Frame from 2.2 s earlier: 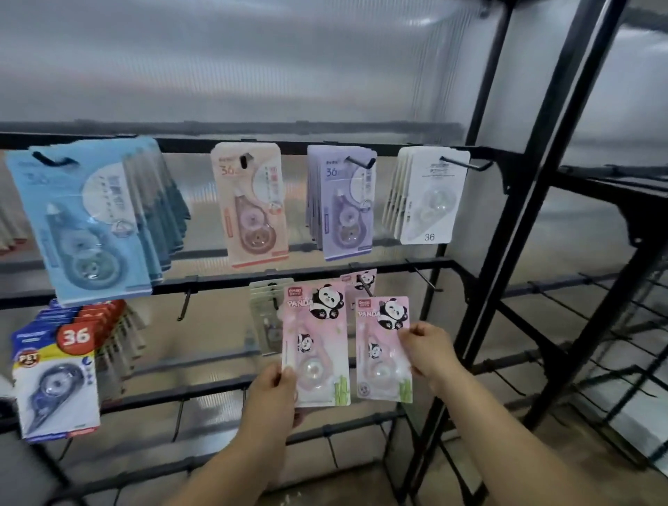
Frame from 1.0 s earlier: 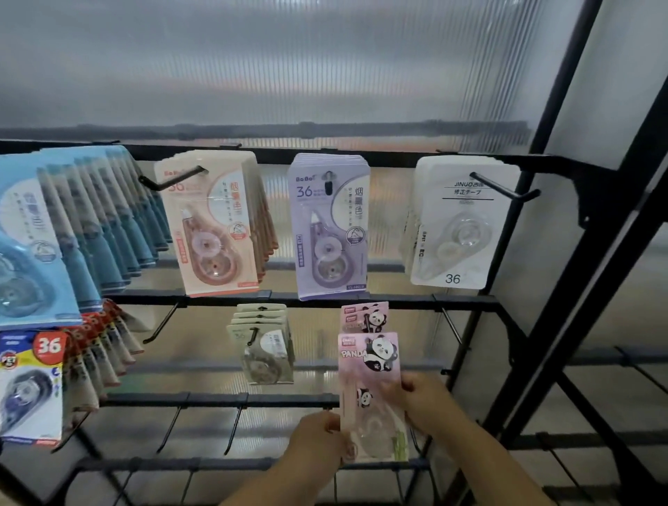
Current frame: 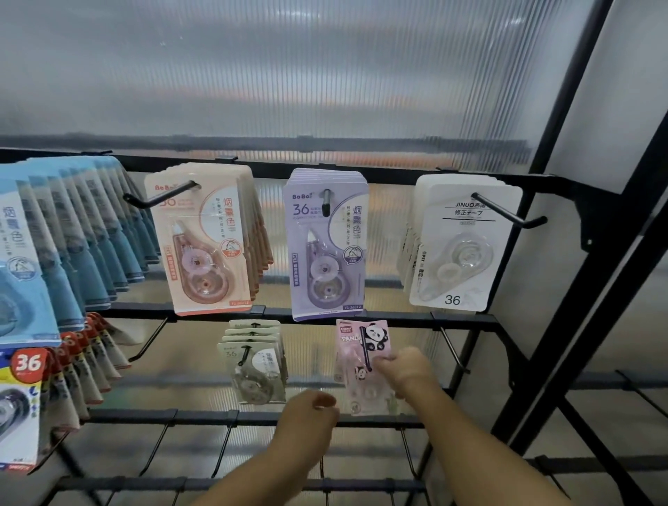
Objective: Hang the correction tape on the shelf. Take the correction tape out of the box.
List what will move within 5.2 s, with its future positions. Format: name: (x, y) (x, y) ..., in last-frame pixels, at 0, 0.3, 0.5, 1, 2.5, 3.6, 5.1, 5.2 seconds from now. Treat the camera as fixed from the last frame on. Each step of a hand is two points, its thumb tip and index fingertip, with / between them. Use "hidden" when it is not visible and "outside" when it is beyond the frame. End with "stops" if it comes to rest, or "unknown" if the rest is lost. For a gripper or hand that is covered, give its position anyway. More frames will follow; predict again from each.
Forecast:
left hand: (333, 403)/(338, 393) (323, 403)/(333, 400) (272, 447)/(281, 451) unknown
right hand: (378, 354)/(384, 370) (355, 404)/(377, 417) (271, 453)/(308, 471) unknown

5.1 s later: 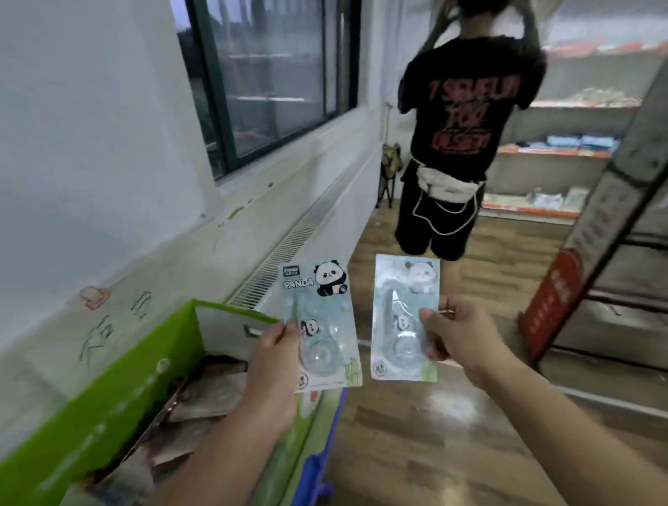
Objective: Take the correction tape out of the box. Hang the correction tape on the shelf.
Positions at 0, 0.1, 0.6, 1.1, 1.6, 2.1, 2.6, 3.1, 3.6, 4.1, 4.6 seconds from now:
mint panda correction tape pack: (319, 326) (375, 316) outside outside outside outside outside outside outside outside outside
mint panda correction tape pack: (405, 318) (468, 318) outside outside outside outside outside outside outside outside outside
left hand: (297, 322)/(311, 325) (350, 314)/(363, 326) outside outside outside outside outside outside outside outside outside
right hand: (421, 314)/(423, 322) (481, 324)/(484, 328) outside outside outside outside outside outside outside outside outside

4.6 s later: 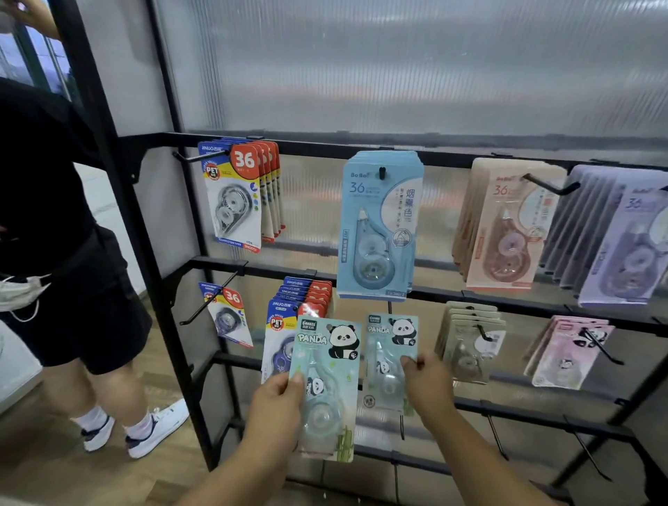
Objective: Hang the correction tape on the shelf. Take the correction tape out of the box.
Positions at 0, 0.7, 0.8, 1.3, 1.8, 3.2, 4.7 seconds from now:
mint panda correction tape pack: (326, 388) (355, 392) (372, 374) (384, 369) (388, 363) hidden hidden
mint panda correction tape pack: (390, 363) (390, 309) (390, 309) (390, 309) hidden hidden hidden
left hand: (298, 371)/(312, 389) (328, 379)/(341, 396) (331, 382)/(342, 384) (300, 395)/(312, 400) (290, 396)/(302, 401) unknown
right hand: (405, 356)/(408, 368) (379, 381)/(387, 401) (395, 364)/(404, 382) (404, 361)/(411, 380) (408, 359)/(413, 380) outside unknown

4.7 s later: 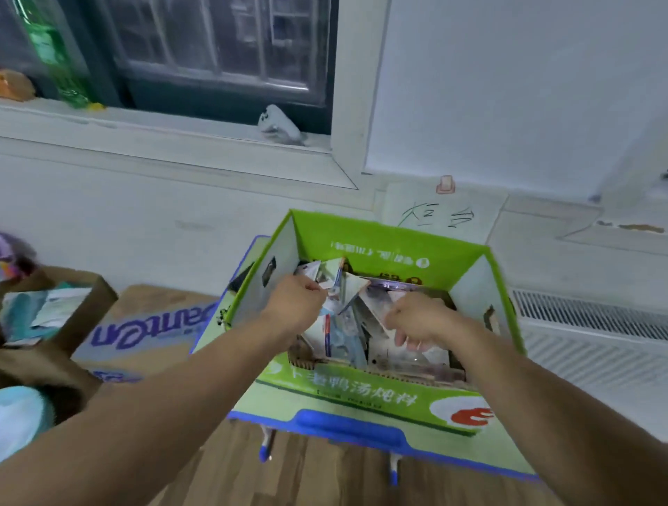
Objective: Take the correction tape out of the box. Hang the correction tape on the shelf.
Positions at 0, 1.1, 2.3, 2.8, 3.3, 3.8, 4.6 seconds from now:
red, blue and white 36 correction tape pack: hidden (356, 284) (351, 289) (372, 272) (405, 234) (505, 312) hidden
purple correction tape pack: hidden hidden (385, 316) (415, 281) (477, 257) (595, 387) hidden
left hand: (319, 295)/(326, 300) (335, 283)/(341, 290) (327, 287)/(338, 283) (354, 268)/(361, 264) (384, 221)/(391, 224) (480, 280)/(483, 291) unknown
right hand: (387, 319)/(390, 330) (383, 299)/(375, 291) (397, 308)/(398, 312) (425, 272)/(422, 275) (504, 251)/(504, 259) (642, 401)/(624, 416) unknown

